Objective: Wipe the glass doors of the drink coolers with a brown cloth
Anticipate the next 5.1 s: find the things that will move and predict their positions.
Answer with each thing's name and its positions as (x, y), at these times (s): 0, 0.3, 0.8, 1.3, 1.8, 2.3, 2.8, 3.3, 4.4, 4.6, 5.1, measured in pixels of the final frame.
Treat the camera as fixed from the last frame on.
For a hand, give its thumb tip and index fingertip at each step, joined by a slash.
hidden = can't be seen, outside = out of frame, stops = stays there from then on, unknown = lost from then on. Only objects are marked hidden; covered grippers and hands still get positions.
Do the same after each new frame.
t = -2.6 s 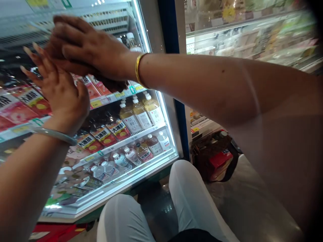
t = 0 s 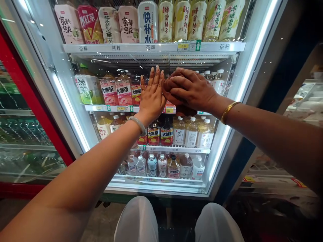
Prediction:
brown cloth: (179, 93) (170, 83) (159, 84) (152, 86) (142, 85) (135, 85) (128, 84) (120, 84) (114, 90) (115, 84) (109, 86)
left hand: (166, 92)/(166, 72) (159, 90)/(156, 70) (154, 92)/(152, 73) (145, 91)/(142, 71) (134, 91)/(130, 70) (131, 93)/(127, 72) (125, 92)/(119, 72) (120, 92)/(114, 72) (109, 92)/(103, 73) (106, 91)/(100, 72) (104, 92)/(100, 73)
right hand: (175, 94)/(170, 88) (166, 83)/(165, 75) (160, 82)/(154, 76) (152, 85)/(146, 79) (143, 85)/(136, 80) (136, 85)/(130, 80) (129, 81)/(122, 76) (121, 83)/(115, 77) (113, 91)/(107, 87) (113, 83)/(107, 79) (110, 87)/(102, 82)

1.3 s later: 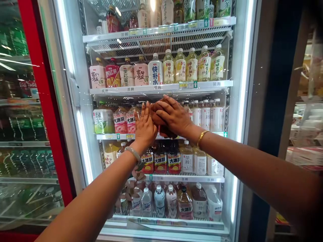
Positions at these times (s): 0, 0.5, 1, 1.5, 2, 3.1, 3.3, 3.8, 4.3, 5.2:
brown cloth: (161, 117) (153, 117) (147, 117) (141, 117) (135, 117) (129, 122) (130, 117) (126, 119) (121, 119) (111, 118)
left hand: (155, 121)/(153, 105) (145, 121)/(143, 105) (143, 123)/(140, 107) (137, 122)/(133, 107) (133, 123)/(130, 107) (124, 123)/(120, 109) (121, 122)/(119, 108) (120, 123)/(118, 109) (116, 125)/(108, 107) (117, 121)/(110, 103)
right hand: (162, 117)/(156, 112) (154, 117)/(148, 113) (148, 117)/(143, 113) (142, 115)/(137, 111) (136, 116)/(130, 112) (129, 123)/(124, 120) (129, 117)/(124, 114) (126, 120)/(120, 116) (120, 119)/(114, 115) (112, 113)/(106, 102)

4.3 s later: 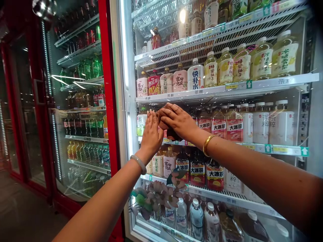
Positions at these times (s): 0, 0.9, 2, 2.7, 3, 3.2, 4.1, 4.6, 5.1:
brown cloth: (166, 122) (158, 122) (153, 129) (149, 120) (151, 121) (156, 120) (190, 98) (185, 94) (190, 96)
left hand: (160, 128)/(156, 111) (161, 124)/(157, 108) (155, 128)/(156, 119) (150, 122)/(150, 112) (154, 122)/(154, 113) (156, 119)/(158, 111) (190, 97)/(196, 87) (189, 97)/(189, 87) (195, 98)/(194, 91)
right hand: (166, 123)/(160, 118) (161, 116)/(155, 107) (162, 123)/(157, 112) (161, 125)/(157, 115) (164, 123)/(158, 116) (171, 118)/(164, 113) (200, 103)/(194, 94) (204, 100)/(197, 90) (206, 98)/(199, 85)

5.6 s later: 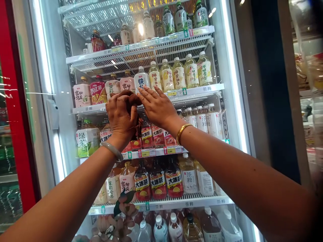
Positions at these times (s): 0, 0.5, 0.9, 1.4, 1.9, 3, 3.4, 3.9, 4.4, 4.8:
brown cloth: (133, 109) (134, 104) (149, 101) (157, 98) (178, 96) (196, 95) (196, 100) (201, 106) (199, 101) (198, 100)
left hand: (135, 107)/(132, 98) (142, 105)/(139, 97) (154, 103)/(155, 94) (161, 99)/(162, 91) (183, 101)/(186, 94) (180, 85)/(182, 70) (180, 89)/(182, 73) (182, 91)/(181, 74) (179, 90)/(173, 72) (179, 91)/(173, 72)
right hand: (145, 105)/(137, 94) (156, 103)/(145, 95) (167, 99)/(159, 88) (171, 98)/(162, 87) (193, 96)/(183, 85) (185, 101)/(179, 90) (186, 97)/(183, 92) (188, 97)/(189, 93) (187, 88)/(186, 84) (186, 89)/(186, 85)

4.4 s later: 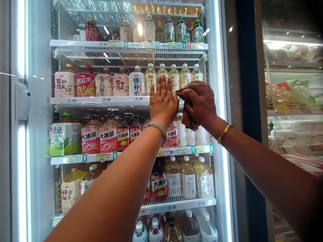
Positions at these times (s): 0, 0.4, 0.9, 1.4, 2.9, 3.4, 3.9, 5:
brown cloth: (191, 108) (190, 107) (193, 105) (191, 105) (189, 102) (195, 106) (186, 105) (199, 101)
left hand: (174, 96)/(170, 78) (174, 96)/(170, 78) (174, 97)/(171, 78) (174, 97)/(171, 79) (175, 97)/(173, 78) (174, 96)/(172, 79) (175, 96)/(172, 79) (174, 98)/(178, 80)
right hand: (181, 95)/(181, 91) (181, 95)/(181, 92) (182, 97)/(182, 94) (181, 96)/(181, 93) (178, 98)/(177, 93) (188, 98)/(185, 93) (176, 98)/(175, 93) (192, 93)/(189, 91)

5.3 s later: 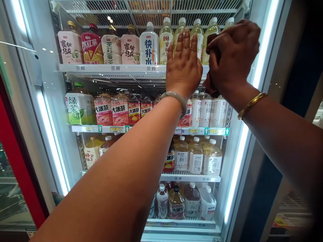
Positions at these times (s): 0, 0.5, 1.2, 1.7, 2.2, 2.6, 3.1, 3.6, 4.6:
brown cloth: (218, 62) (217, 61) (214, 77) (216, 76) (217, 71) (225, 64) (213, 70) (208, 74) (205, 88)
left hand: (198, 63)/(207, 33) (203, 71)/(207, 30) (198, 62)/(204, 35) (204, 67)/(208, 28) (204, 71)/(202, 29) (207, 77)/(206, 29) (203, 80)/(208, 31) (197, 69)/(197, 41) (194, 74)/(195, 51)
right hand: (209, 52)/(208, 46) (211, 52)/(208, 46) (209, 63)/(202, 67) (207, 62)/(202, 67) (212, 59)/(202, 64) (219, 54)/(214, 50) (206, 59)/(201, 57) (201, 65)/(199, 62) (199, 79)/(200, 75)

